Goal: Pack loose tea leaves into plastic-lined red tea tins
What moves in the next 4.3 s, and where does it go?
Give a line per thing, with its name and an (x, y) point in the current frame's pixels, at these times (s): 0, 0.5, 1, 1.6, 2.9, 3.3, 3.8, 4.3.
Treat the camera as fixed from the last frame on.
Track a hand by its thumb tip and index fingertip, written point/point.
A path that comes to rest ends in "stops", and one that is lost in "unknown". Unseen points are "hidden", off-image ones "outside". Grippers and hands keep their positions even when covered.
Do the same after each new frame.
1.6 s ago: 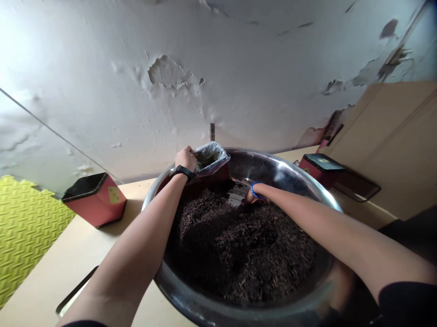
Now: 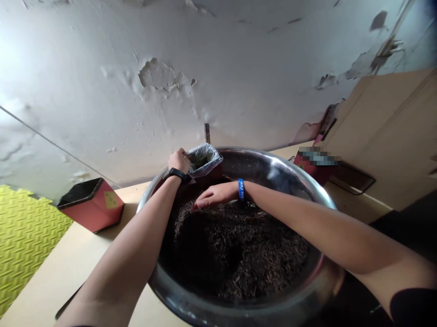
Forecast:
red tea tin with plastic liner: (206, 166) (215, 166) (233, 179) (234, 183) (227, 179) (221, 177) (232, 177) (234, 188)
left hand: (188, 156)/(187, 157) (196, 160)/(195, 160) (217, 170)/(217, 169) (220, 172)/(220, 172) (211, 166)/(215, 167) (203, 167)/(206, 167) (219, 169)/(219, 170) (217, 173)/(216, 176)
right hand: (198, 206)/(192, 212) (211, 269)/(183, 232) (210, 265)/(191, 237) (205, 244)/(193, 235) (204, 244)/(194, 237) (203, 244)/(191, 236) (200, 227)/(192, 217) (218, 175)/(213, 169)

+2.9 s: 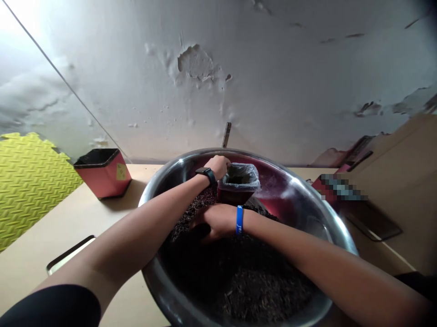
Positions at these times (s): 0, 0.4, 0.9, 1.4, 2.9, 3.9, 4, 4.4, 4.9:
red tea tin with plastic liner: (238, 183) (232, 179) (244, 183) (244, 194) (240, 195) stops
left hand: (226, 165)/(229, 168) (217, 164)/(220, 165) (234, 171)/(233, 172) (230, 175)/(229, 177) (235, 174)/(232, 179) stops
right hand: (202, 243)/(193, 233) (201, 243)/(190, 231) (204, 225)/(197, 212) (233, 177)/(229, 169) (238, 184)/(234, 179) (237, 179)/(236, 179) (238, 179)/(234, 176) (237, 181)/(235, 181) (242, 181)/(235, 181)

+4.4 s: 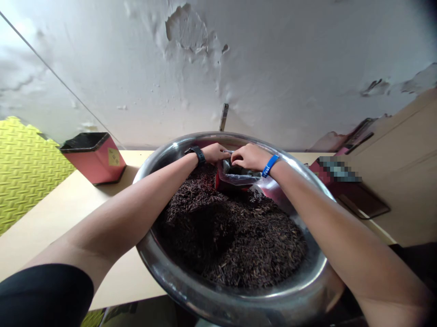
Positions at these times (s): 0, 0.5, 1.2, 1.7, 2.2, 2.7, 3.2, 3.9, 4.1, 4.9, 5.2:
red tea tin with plastic liner: (236, 180) (236, 180) (236, 180) (235, 180) (235, 179) (235, 179) (240, 166) (241, 164) (234, 179) (238, 172) (236, 172)
right hand: (233, 163)/(231, 164) (238, 163)/(231, 164) (237, 163)/(230, 165) (237, 162)/(231, 165) (238, 162)/(231, 165) (234, 162)/(229, 161) (216, 217)/(202, 195) (214, 191)/(203, 181) (226, 167)/(219, 160) (192, 222)/(183, 192) (188, 263)/(165, 224)

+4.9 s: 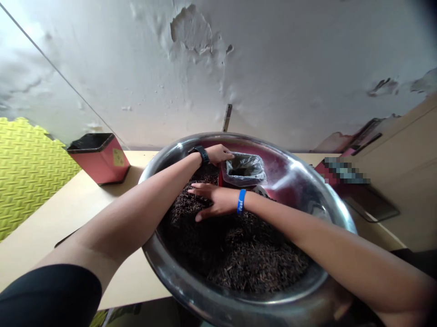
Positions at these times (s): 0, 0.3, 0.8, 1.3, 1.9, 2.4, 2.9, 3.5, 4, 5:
right hand: (198, 224)/(188, 193) (195, 266)/(170, 225) (201, 258)/(182, 234) (227, 245)/(218, 226) (216, 188)/(220, 187) (237, 170)/(229, 167) (231, 165)/(232, 169) (234, 169)/(238, 172) (202, 203)/(196, 197) (195, 225)/(194, 206)

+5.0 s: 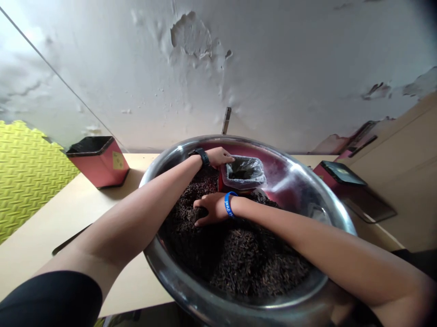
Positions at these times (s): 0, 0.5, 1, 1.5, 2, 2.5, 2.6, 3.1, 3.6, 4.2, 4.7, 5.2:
right hand: (196, 228)/(194, 209) (219, 193)/(212, 184) (229, 171)/(226, 161) (232, 167)/(229, 159) (234, 170)/(231, 163) (231, 167)/(237, 168) (232, 163)/(239, 164) (201, 219)/(210, 212) (226, 159)/(230, 161) (234, 167)/(232, 168) (237, 176)/(237, 176) (244, 175)/(234, 178)

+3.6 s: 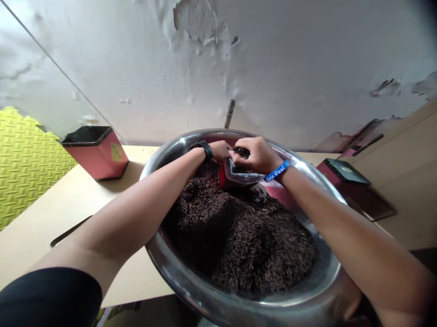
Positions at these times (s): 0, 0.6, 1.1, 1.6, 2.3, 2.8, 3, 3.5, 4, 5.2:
red tea tin with plastic liner: (240, 176) (241, 178) (241, 178) (241, 175) (245, 172) (246, 173) (247, 170) (239, 175) (248, 166) (241, 174)
left hand: (231, 158)/(230, 161) (235, 156)/(233, 162) (238, 157)/(233, 162) (240, 158)/(233, 163) (239, 157)/(233, 161) (239, 158)/(233, 161) (238, 158)/(233, 162) (235, 157)/(231, 161) (236, 158)/(230, 161) (233, 158)/(230, 162)
right hand: (231, 153)/(235, 156) (238, 162)/(235, 162) (240, 171)/(240, 171) (247, 170)/(237, 173) (197, 224)/(187, 205) (206, 243)/(198, 220) (205, 223)/(200, 211) (236, 166)/(237, 165) (206, 190)/(211, 193) (220, 160)/(224, 168)

